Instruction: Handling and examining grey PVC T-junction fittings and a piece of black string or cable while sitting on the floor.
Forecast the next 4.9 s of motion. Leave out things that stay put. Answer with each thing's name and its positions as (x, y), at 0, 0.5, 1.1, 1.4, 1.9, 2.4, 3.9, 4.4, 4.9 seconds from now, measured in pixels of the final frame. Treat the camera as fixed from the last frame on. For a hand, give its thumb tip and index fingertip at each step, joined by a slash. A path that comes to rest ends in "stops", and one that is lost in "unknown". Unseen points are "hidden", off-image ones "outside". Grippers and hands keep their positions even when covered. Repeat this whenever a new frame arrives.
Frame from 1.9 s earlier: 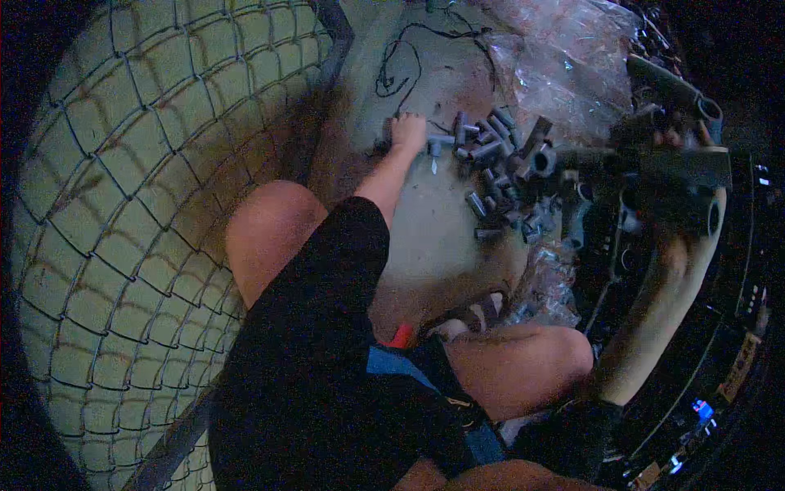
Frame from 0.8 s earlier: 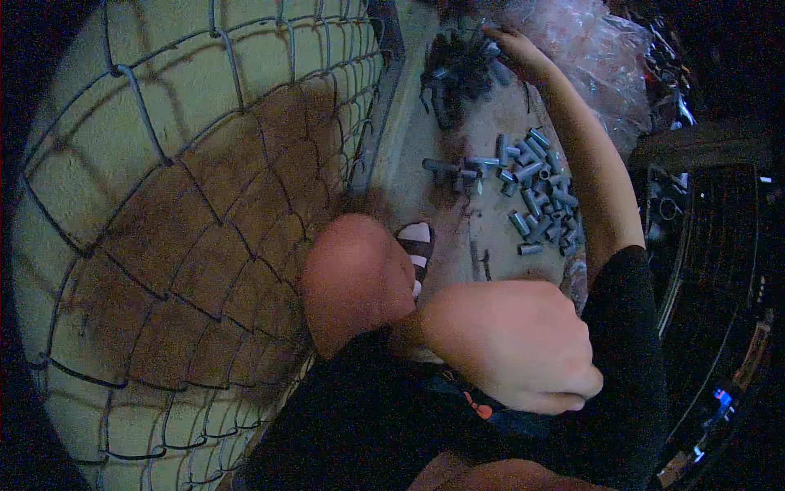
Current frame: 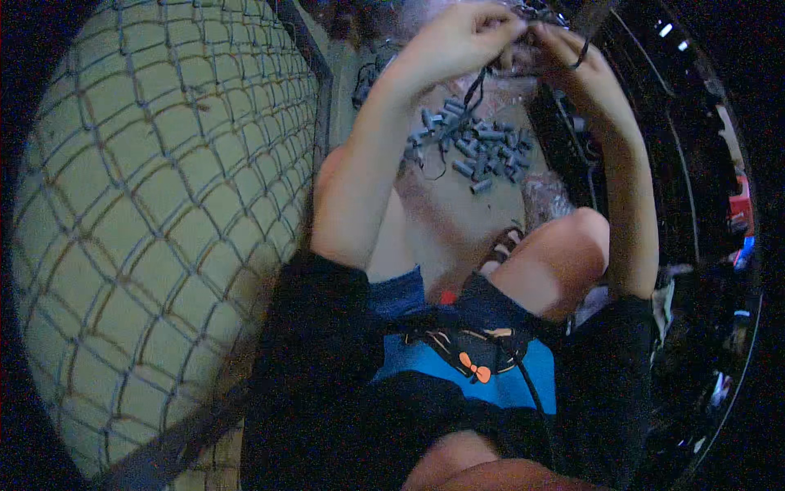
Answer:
black string: (473, 93) (459, 193) (537, 170) (566, 162) (508, 258) (506, 258) (528, 212) (498, 215) (491, 219)
grey PVC T-fitting: hidden hidden hidden hidden hidden hidden (484, 87) (484, 35) (479, 38)
left hand: (528, 28)/(532, 37) (507, 14)/(510, 27) (579, 138)/(554, 152) (551, 159)/(535, 167) (487, 195)/(486, 185) (488, 200)/(489, 195) (479, 84)/(470, 77) (466, 27)/(456, 14) (458, 30)/(451, 22)
right hand: (548, 34)/(522, 30) (574, 76)/(563, 75) (584, 125)/(558, 122) (586, 173)/(582, 178) (593, 157)/(589, 162) (598, 109)/(600, 104) (583, 74)/(582, 70) (537, 44)/(533, 38) (522, 46)/(517, 38)

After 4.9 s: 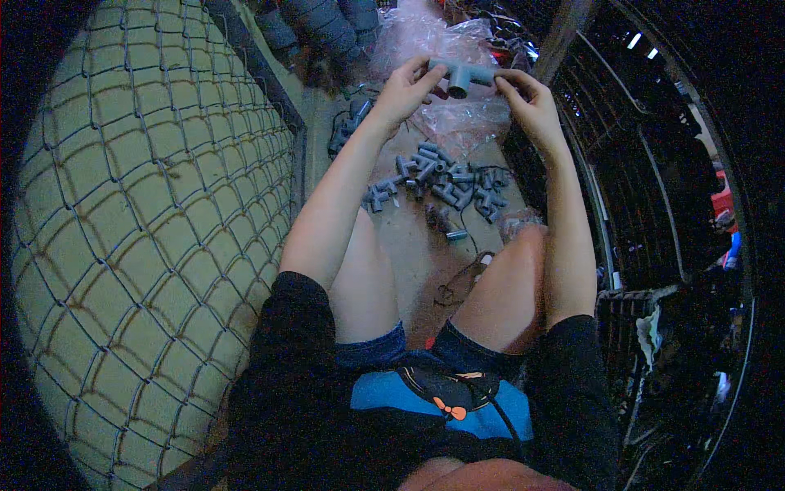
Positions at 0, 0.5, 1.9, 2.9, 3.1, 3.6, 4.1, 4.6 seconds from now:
black string: (471, 239) (468, 241) (472, 182) (476, 152) (476, 159) (467, 152) (462, 154) (479, 146)
grey PVC T-fitting: (460, 76) (461, 78) (460, 78) (476, 93) (466, 87) (462, 84) (455, 81) (470, 67)
left hand: (442, 70)/(436, 62) (446, 67)/(444, 68) (449, 67)/(455, 75) (464, 77)/(470, 74) (456, 69)/(465, 69) (447, 62)/(457, 64) (450, 61)/(457, 65) (463, 83)/(466, 67)
right hand: (497, 83)/(493, 75) (476, 89)/(468, 91) (477, 76)/(463, 85) (482, 77)/(468, 92) (480, 75)/(462, 84) (481, 76)/(459, 83) (476, 78)/(453, 81) (494, 74)/(481, 75)

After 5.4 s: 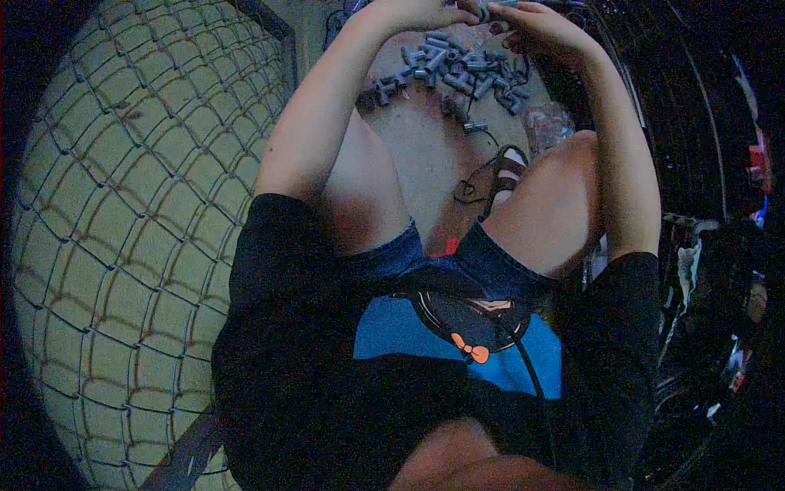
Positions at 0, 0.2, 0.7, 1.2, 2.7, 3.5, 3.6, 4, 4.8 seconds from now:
black string: (473, 110) (472, 111) (482, 155) outside (431, 110) (468, 100) (440, 108) (433, 101) (445, 98)
grey PVC T-fitting: (482, 9) (486, 7) (447, 5) (473, 62) (399, 138) stops
grey PVC T-fitting: hidden hidden hidden hidden hidden (447, 56) (476, 13) outside outside
left hand: (468, 18)/(475, 12) (459, 1)/outside outside outside outside (461, 57)/(449, 57) (466, 4)/(459, 6) outside outside
right hand: (494, 7)/(487, 22) (493, 20)/(487, 22) (417, 67)/(434, 30) (516, 100)/(510, 58) outside (554, 19)/(550, 19) (558, 5)/(553, 7) outside outside

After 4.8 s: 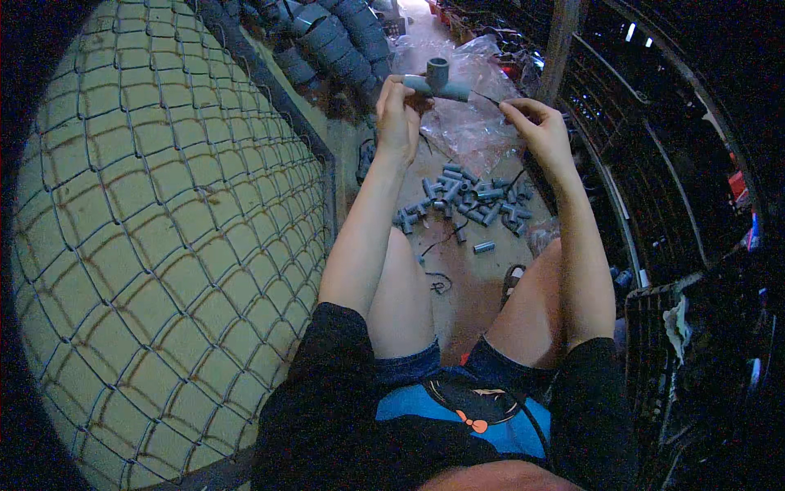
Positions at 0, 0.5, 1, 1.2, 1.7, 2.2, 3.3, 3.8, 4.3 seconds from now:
black string: (456, 231) (491, 177) (479, 176) (480, 170) (487, 162) (492, 148) (497, 165) (513, 178) (509, 177)
grey PVC T-fitting: (437, 83) (453, 89) (468, 97) (468, 97) (453, 89) (472, 92) (476, 129) (488, 125) (480, 127)
left hand: (406, 86)/(409, 81) (425, 92)/(429, 80) (440, 94)/(446, 82) (440, 92)/(444, 81) (442, 92)/(446, 84) (478, 107)/(479, 96) (471, 135)/(465, 126) (482, 139)/(474, 124) (470, 137)/(464, 118)
right hand: (501, 108)/(500, 106) (493, 106)/(478, 110) (488, 105)/(471, 108) (497, 98)/(472, 106) (478, 93)/(464, 102) (488, 94)/(485, 99) (482, 128)/(483, 135) (499, 130)/(489, 127) (492, 136)/(491, 132)

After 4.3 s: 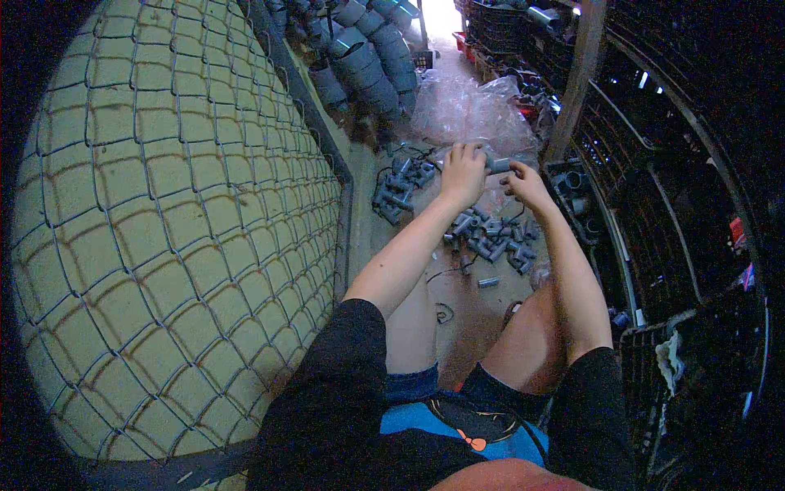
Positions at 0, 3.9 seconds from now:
black string: (518, 215) (351, 272)
grey PVC T-fitting: (495, 166) (462, 300)
left hand: (486, 174)/(481, 156) (130, 152)/(155, 142)
right hand: (506, 175)/(505, 171) (484, 259)/(486, 256)

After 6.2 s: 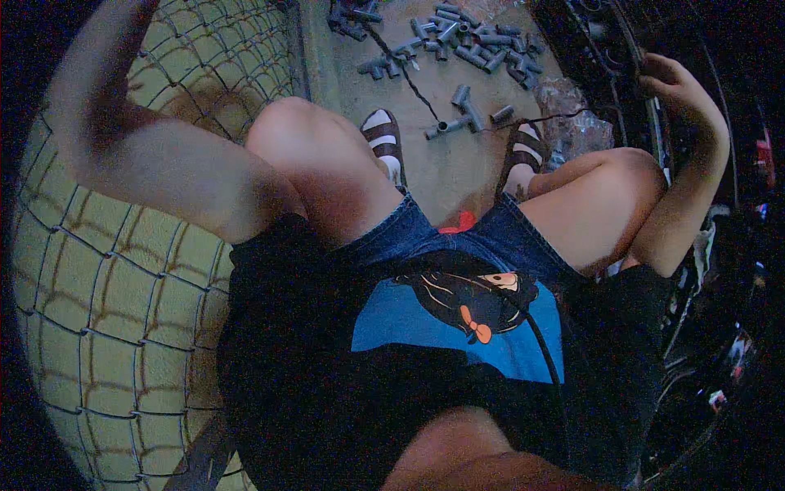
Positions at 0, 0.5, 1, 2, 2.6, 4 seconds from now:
black string: (405, 76) (442, 82) (505, 98) hidden (440, 74) (520, 0)
grey PVC T-fitting: (372, 68) (372, 68) (372, 68) (372, 68) (401, 55) outside
right hand: (646, 74)/(645, 55) (620, 54)/(622, 43) outside (485, 156)/(487, 157) (459, 65)/(459, 80) outside

